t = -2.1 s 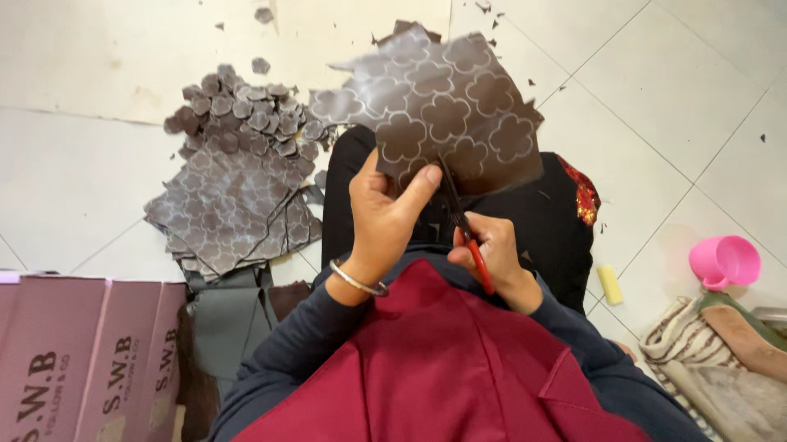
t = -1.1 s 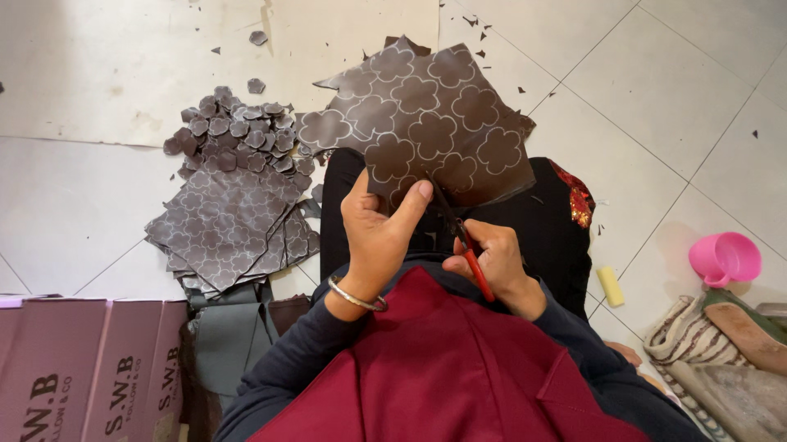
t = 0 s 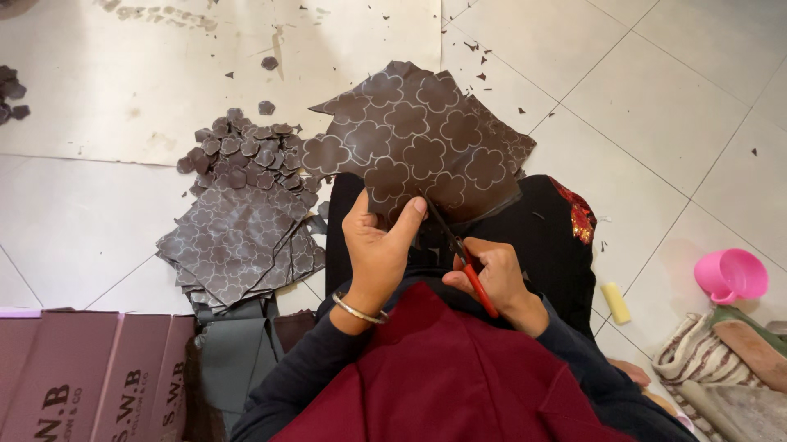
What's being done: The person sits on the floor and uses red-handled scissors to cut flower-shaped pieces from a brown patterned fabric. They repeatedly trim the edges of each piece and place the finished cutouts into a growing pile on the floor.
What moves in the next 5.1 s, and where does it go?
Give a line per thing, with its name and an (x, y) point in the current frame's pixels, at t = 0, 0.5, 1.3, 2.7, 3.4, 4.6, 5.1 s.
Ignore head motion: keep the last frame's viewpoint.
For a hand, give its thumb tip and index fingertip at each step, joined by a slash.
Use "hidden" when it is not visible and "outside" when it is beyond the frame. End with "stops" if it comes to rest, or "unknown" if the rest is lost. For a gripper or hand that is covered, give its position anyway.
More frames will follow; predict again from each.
red-handled scissors: (461, 252) (464, 256) (475, 262) (482, 264) (490, 281) (438, 278) (438, 278)
brown flower-patterned fabric sheet: (421, 145) (421, 146) (431, 154) (448, 163) (396, 233) (394, 214) (391, 204)
left hand: (420, 202)/(413, 192) (420, 200)/(414, 189) (423, 206)/(415, 186) (438, 216)/(437, 187) (390, 259)/(388, 243) (391, 245)/(388, 227) (388, 239)/(384, 219)
right hand: (443, 280)/(463, 270) (451, 282)/(461, 274) (496, 290)/(480, 294) (508, 293)/(489, 293) (483, 306)/(465, 252) unknown

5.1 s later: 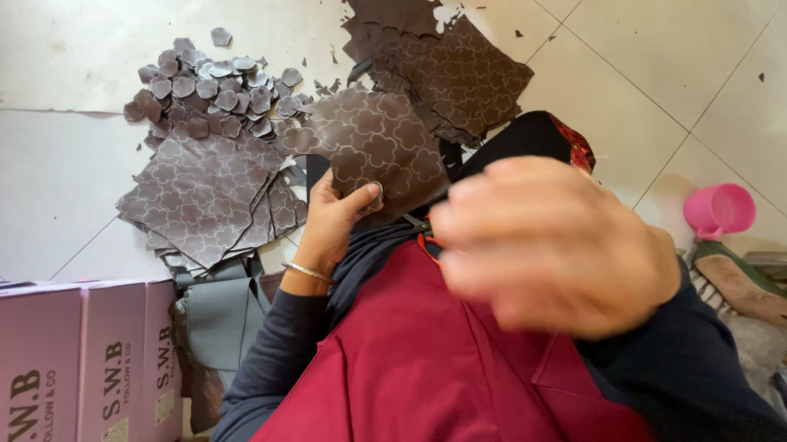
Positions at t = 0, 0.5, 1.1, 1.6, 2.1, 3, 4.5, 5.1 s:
red-handled scissors: (424, 233) (435, 232) (436, 232) (435, 232) (467, 227) (485, 235) stops
brown flower-patterned fabric sheet: (375, 150) (276, 166) (278, 205) (281, 199) (297, 158) (388, 121) (450, 142) (461, 137)
left hand: (374, 188)/(368, 166) (296, 185)/(280, 179) (281, 203)/(271, 202) (284, 199)/(274, 197) (307, 183)/(289, 174) (402, 172)/(392, 152) (439, 208)/(440, 170) (443, 205)/(446, 158)
right hand: (492, 283)/(489, 276) (440, 246)/(446, 234) (433, 246)/(441, 222) (434, 247)/(458, 234) (483, 246)/(495, 230) (484, 268)/(456, 222) (502, 257)/(460, 241) (503, 254)/(447, 237)

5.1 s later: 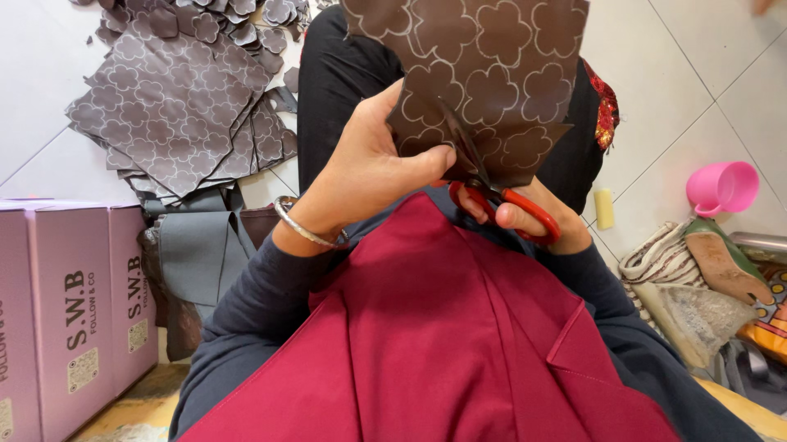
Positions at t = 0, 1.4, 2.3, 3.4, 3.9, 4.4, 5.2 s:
red-handled scissors: (489, 190) (497, 190) (509, 184) stops
brown flower-patterned fabric sheet: (482, 76) (502, 79) (518, 78) (541, 94) (542, 86) (548, 90) (547, 96)
left hand: (450, 154)/(460, 100) (455, 169)/(478, 99) (448, 133)/(449, 47) (439, 163)/(468, 61) (443, 155)/(466, 55) (445, 158)/(474, 48) (434, 163)/(474, 56)
right hand: (509, 216)/(446, 189) (541, 214)/(457, 178) (541, 212)/(459, 158) (546, 223)/(480, 141) (539, 220)/(471, 163) (552, 213)/(470, 136) (558, 191)/(472, 138)

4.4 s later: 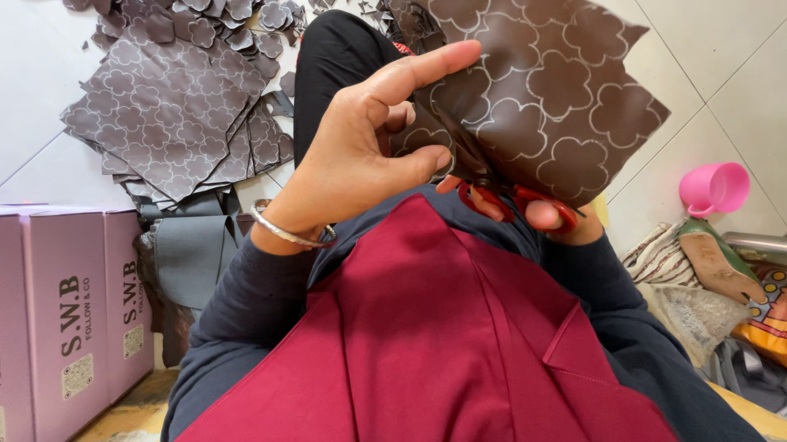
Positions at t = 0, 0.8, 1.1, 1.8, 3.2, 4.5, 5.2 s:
red-handled scissors: (502, 190) (501, 189) (504, 189) (489, 175) (477, 187) (474, 190) (479, 175)
brown flower-patterned fabric sheet: (541, 93) (540, 99) (546, 102) (522, 87) (539, 98) (539, 102) (483, 84)
small brown flower cutout: hidden hidden hidden hidden hidden (403, 127) (398, 111)
left hand: (441, 161)/(468, 52) (430, 166)/(468, 60) (431, 163)/(477, 67) (430, 133)/(461, 38) (427, 152)/(469, 55) (429, 165)/(468, 60) (415, 138)/(419, 16)
right hand: (547, 214)/(466, 138) (553, 192)/(467, 140) (603, 168)/(492, 107) (531, 180)/(451, 169) (510, 198)/(443, 179) (545, 207)/(437, 205) (523, 203)/(468, 195)

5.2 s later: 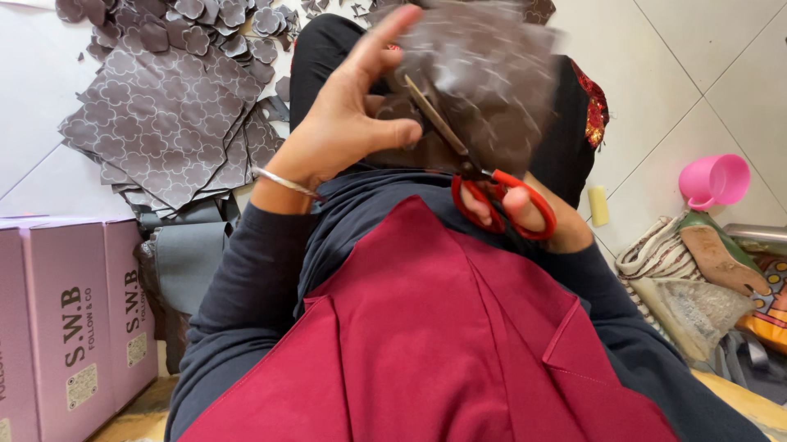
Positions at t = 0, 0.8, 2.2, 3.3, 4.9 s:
red-handled scissors: (477, 174) (530, 136) (458, 175) outside outside
brown flower-patterned fabric sheet: (477, 83) outside stops
small brown flower cutout: (393, 113) (372, 20) (176, 105) (272, 188) (131, 100)
left hand: (411, 139)/(412, 18) (393, 17)/(392, 4) (166, 86)/(151, 94) (264, 171)/(256, 185) (108, 87)/(118, 102)
right hand: (521, 202)/(466, 195) (482, 159)/(520, 120) (452, 223)/(460, 189) outside outside

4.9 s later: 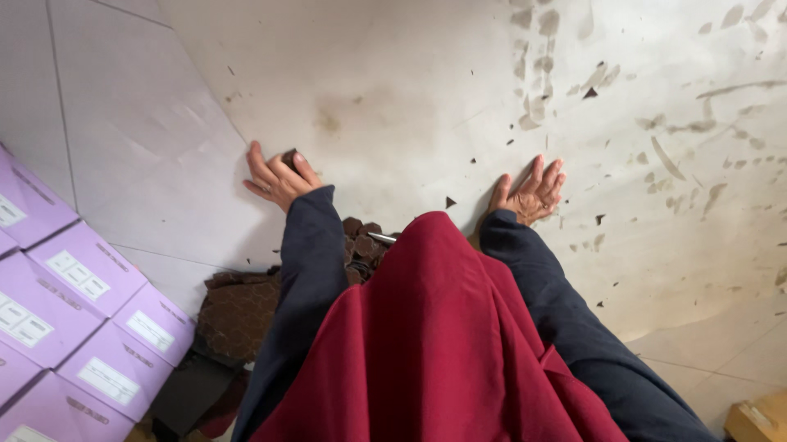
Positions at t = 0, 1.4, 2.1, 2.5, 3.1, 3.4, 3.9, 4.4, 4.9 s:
red-handled scissors: (384, 238) (421, 243) outside outside outside outside outside stops
small brown flower cutout: (290, 160) (291, 250) (297, 201) (312, 183) (387, 396) (380, 410) (370, 431) outside outside
left hand: (289, 135)/(283, 142) (299, 243)/(290, 239) (299, 182)/(286, 178) (336, 171)/(314, 146) (387, 403)/(396, 394) (382, 413)/(393, 410) (372, 440)/(387, 428) outside/(373, 441) outside
right hand: (506, 155)/(552, 133) (425, 212)/(446, 177) (547, 385)/(539, 351) outside (374, 405)/(406, 387) outside/(389, 400) outside/(367, 427) outside/(348, 432) outside/(343, 436)

